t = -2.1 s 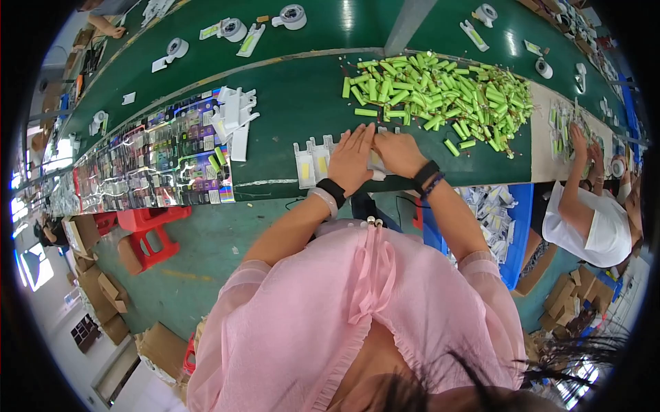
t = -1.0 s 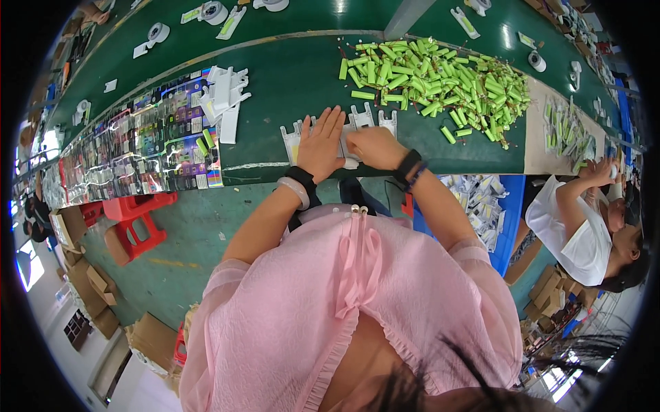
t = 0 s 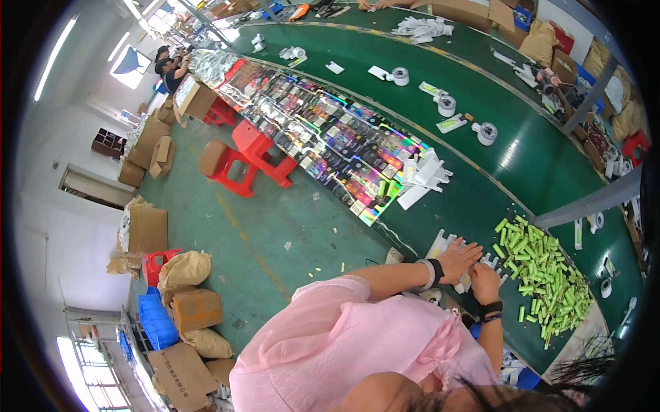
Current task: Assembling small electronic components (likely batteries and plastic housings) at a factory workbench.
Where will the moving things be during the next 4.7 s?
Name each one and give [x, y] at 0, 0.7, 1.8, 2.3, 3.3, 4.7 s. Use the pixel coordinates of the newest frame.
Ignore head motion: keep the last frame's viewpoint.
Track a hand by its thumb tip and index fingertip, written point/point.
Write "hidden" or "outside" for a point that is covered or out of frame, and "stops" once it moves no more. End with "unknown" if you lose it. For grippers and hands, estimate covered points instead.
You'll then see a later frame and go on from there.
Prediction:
left hand: [456, 284]/[479, 253] [442, 277]/[466, 242] [433, 272]/[458, 236] [432, 268]/[458, 237] [421, 266]/[448, 235] [417, 269]/[444, 232]
right hand: [471, 272]/[472, 272] [464, 268]/[462, 261] [453, 256]/[454, 248] [446, 272]/[447, 272] [438, 273]/[441, 271] [451, 320]/[448, 321]

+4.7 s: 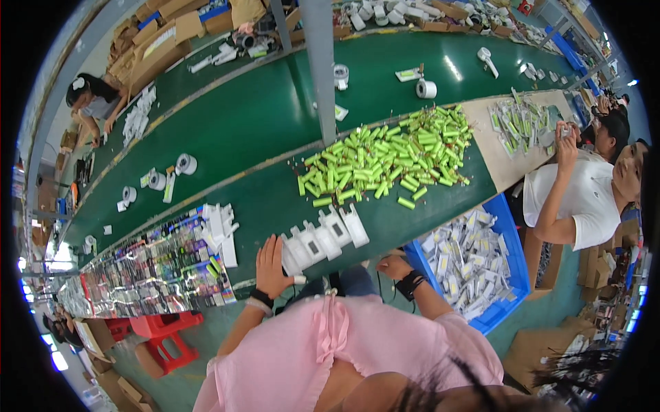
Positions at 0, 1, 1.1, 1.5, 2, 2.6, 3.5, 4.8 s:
white plastic housing: [289, 260] [341, 250] [357, 240] [436, 209] [475, 186] [473, 190] hidden hidden
white plastic housing: [299, 251] [354, 245] [373, 239] [449, 206] hidden hidden hidden hidden
white plastic housing: [311, 244] [366, 239] [386, 234] [456, 202] hidden hidden hidden hidden
white plastic housing: [326, 240] [378, 238] [395, 230] [458, 201] hidden hidden hidden hidden
white plastic housing: [337, 229] [390, 229] [408, 224] [467, 196] hidden hidden hidden hidden
white plastic housing: [355, 227] [407, 227] [424, 222] [478, 195] hidden hidden hidden hidden
left hand: [300, 279]/[279, 239] [343, 270]/[343, 231] [360, 264]/[364, 224] [431, 235]/[439, 194] [465, 208]/[464, 171] [464, 210]/[463, 172] [463, 200]/[465, 181] [160, 202]/[156, 198]
right hand: [379, 263]/[379, 265] [371, 255]/[377, 229] [388, 249]/[395, 223] [452, 214]/[456, 195] [485, 182]/[486, 166] [482, 177]/[481, 163] [482, 194]/[484, 183] [167, 227]/[165, 215]

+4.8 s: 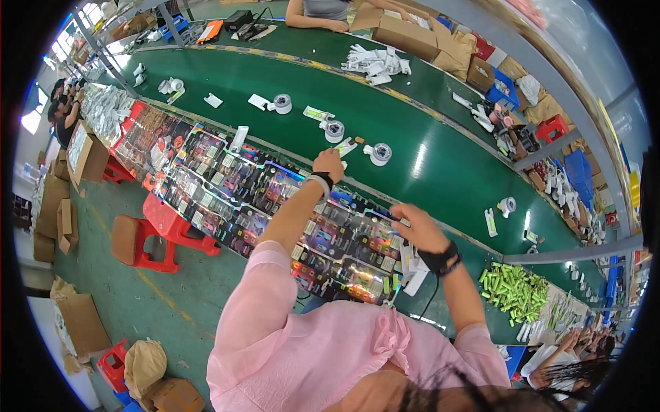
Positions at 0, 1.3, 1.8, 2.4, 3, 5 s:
white lamp head with wired battery housing: [344, 149] [370, 186] [444, 279] [472, 311] [453, 303] [425, 271]
left hand: [341, 164]/[336, 155] [374, 176]/[380, 175] [439, 280]/[446, 255] [452, 311]/[469, 285] [446, 301]/[455, 276] [417, 275]/[426, 264]
right hand: [394, 225]/[394, 211] [387, 178]/[387, 176] [446, 281]/[454, 277] [466, 306]/[476, 306] [447, 297]/[455, 296] [416, 278]/[423, 278]

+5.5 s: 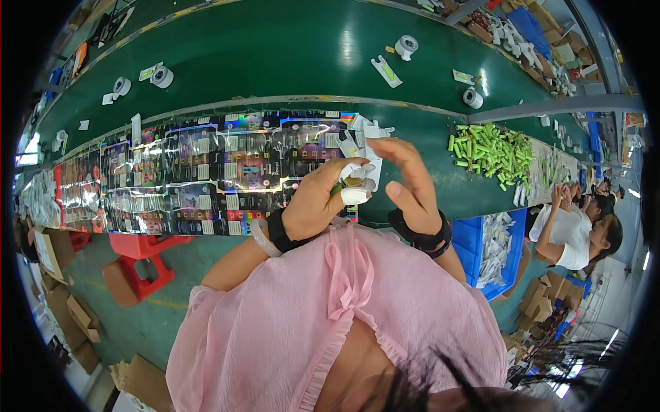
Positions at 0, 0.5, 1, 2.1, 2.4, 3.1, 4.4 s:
white lamp head with wired battery housing: [354, 180] [367, 196] [294, 103] [227, 74] stops
white plastic battery housing: [136, 130] [136, 130] [136, 130] [145, 128] [239, 132] [439, 187] [435, 176]
left hand: [358, 191]/[363, 161] [360, 203]/[366, 186] [302, 87]/[307, 84] [150, 144]/[146, 135] [221, 153]/[231, 139] [387, 188]/[406, 178] [408, 195]/[416, 157]
right hand: [378, 186]/[381, 146] [362, 211]/[356, 175] [363, 171]/[366, 147] [325, 211]/[327, 202] [319, 207]/[321, 189] [405, 200]/[411, 189] [416, 179]/[418, 178]

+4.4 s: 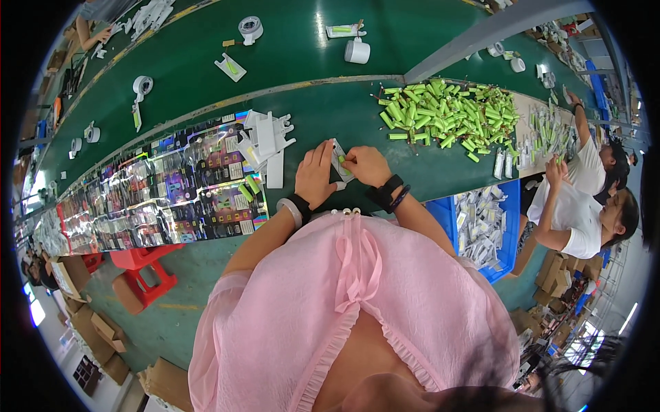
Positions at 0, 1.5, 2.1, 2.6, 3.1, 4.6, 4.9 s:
white lamp head with wired battery housing: [230, 68] [230, 68] [230, 68] [230, 68] [230, 68] [191, 85] [229, 148]
white plastic battery housing: [341, 162] [334, 173] [520, 143] [534, 118] hidden hidden hidden
pair of green batteries: [250, 188] [253, 185] [272, 178] [344, 129] [366, 128] stops
left hand: [335, 185]/[331, 140] [261, 192]/[241, 171] [273, 181]/[266, 169] [342, 136]/[334, 120] [332, 140]/[326, 127] [203, 79]/[199, 74] [246, 149]/[244, 134]
right hand: [342, 164]/[348, 163] [340, 185]/[345, 175] [487, 146]/[488, 140] [519, 122]/[520, 123] [515, 113]/[515, 109] [276, 143]/[271, 131] [263, 142]/[251, 113]

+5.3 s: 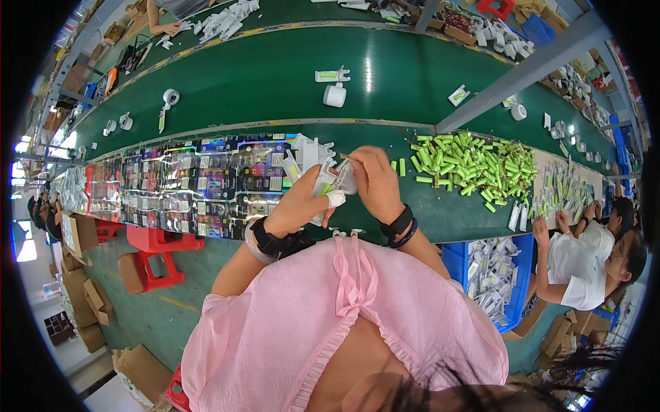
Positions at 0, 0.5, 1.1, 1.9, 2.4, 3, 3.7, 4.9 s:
white lamp head with wired battery housing: [328, 183] [340, 188] [351, 186] [348, 185] [337, 186] [255, 142] [224, 86] [204, 102]
white lamp head with wired battery housing: [331, 75] [331, 75] [331, 75] [331, 75] [331, 75] [331, 75] [289, 77] [326, 175]
left hand: [338, 199]/[337, 181] [346, 173]/[351, 164] [355, 197]/[360, 167] [353, 193]/[359, 165] [350, 191]/[354, 168] [272, 146]/[278, 135] [232, 88]/[219, 79] [341, 191]/[341, 169]
right hand: [352, 167]/[351, 158] [370, 183]/[370, 174] [364, 193]/[367, 187] [363, 192]/[363, 187] [353, 195]/[355, 191] [326, 153]/[328, 143] [298, 84]/[305, 91] [369, 192]/[367, 177]

